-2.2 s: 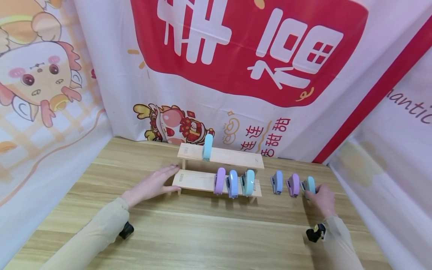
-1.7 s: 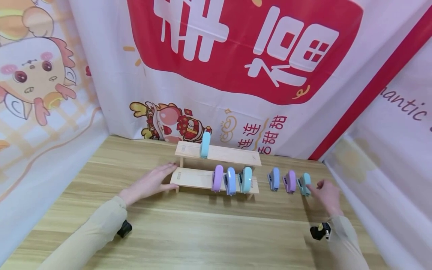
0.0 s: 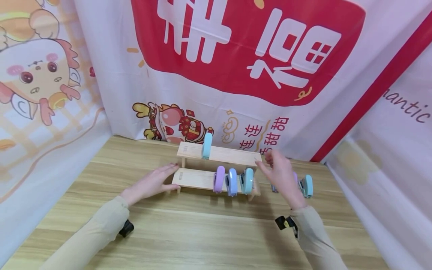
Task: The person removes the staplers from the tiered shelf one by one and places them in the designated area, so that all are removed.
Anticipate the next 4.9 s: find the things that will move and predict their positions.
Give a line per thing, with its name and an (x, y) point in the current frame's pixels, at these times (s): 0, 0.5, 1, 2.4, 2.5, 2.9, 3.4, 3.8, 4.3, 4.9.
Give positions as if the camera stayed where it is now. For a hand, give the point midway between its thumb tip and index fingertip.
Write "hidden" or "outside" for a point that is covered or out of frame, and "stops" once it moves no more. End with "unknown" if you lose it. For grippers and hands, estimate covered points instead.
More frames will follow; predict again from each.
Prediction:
mint green stapler: (207, 146) (207, 146) (207, 146) (208, 144) (209, 143) (210, 144) (212, 144) (221, 143) (243, 143) (268, 148)
right hand: (257, 160) (232, 155) (215, 151) (205, 150) (207, 150) (206, 149) (211, 149) (220, 147) (241, 148) (266, 153)

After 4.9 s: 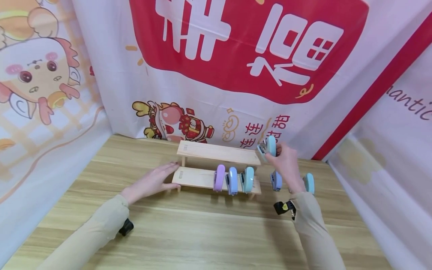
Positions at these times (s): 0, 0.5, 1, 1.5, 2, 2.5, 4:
mint green stapler: (269, 146) (288, 153) (307, 163) (323, 170) (327, 174) (329, 181) (325, 185)
right hand: (266, 151) (286, 158) (305, 167) (319, 174) (324, 179) (325, 187) (323, 189)

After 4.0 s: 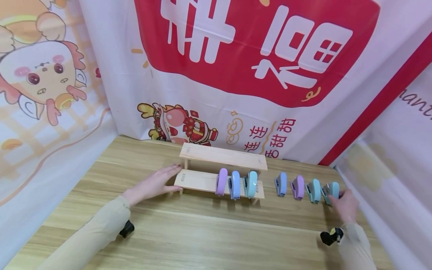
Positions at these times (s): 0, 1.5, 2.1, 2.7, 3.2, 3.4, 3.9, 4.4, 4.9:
right hand: (330, 196) (330, 194) (308, 193) (279, 191) (256, 188) (250, 188) (245, 186) stops

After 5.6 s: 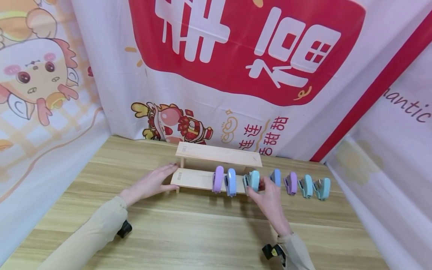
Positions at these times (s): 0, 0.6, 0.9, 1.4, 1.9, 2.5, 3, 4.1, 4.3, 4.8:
mint green stapler: (252, 181) (266, 186) (274, 190) (285, 198) (287, 204) (285, 207) stops
right hand: (249, 185) (262, 190) (270, 194) (280, 202) (282, 207) (281, 210) (280, 210) (283, 209) (286, 205) (271, 192)

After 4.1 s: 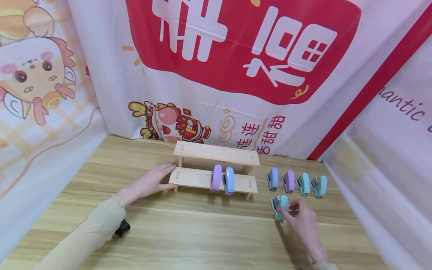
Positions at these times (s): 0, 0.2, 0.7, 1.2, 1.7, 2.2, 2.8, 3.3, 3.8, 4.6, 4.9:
blue stapler: (229, 181) (229, 181) (229, 181) (229, 181) (229, 181) (229, 178) (229, 178) (229, 178) (233, 179) (255, 182) (266, 183)
right hand: (281, 207) (283, 202) (269, 190) (246, 184) (230, 182) (224, 181) (225, 181) (226, 181) (230, 182) (254, 185) (265, 186)

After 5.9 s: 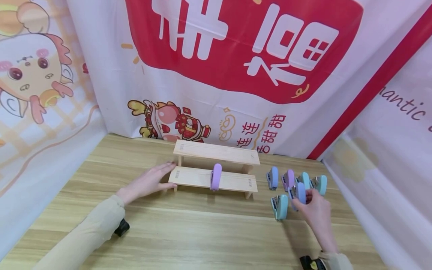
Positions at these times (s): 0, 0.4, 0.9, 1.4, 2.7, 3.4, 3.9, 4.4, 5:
blue stapler: (298, 194) (304, 198) (305, 203) (301, 207) (299, 207) (298, 211) stops
right hand: (296, 197) (301, 201) (299, 206) (297, 209) (297, 209) (299, 196) (280, 182) (252, 177) (226, 178)

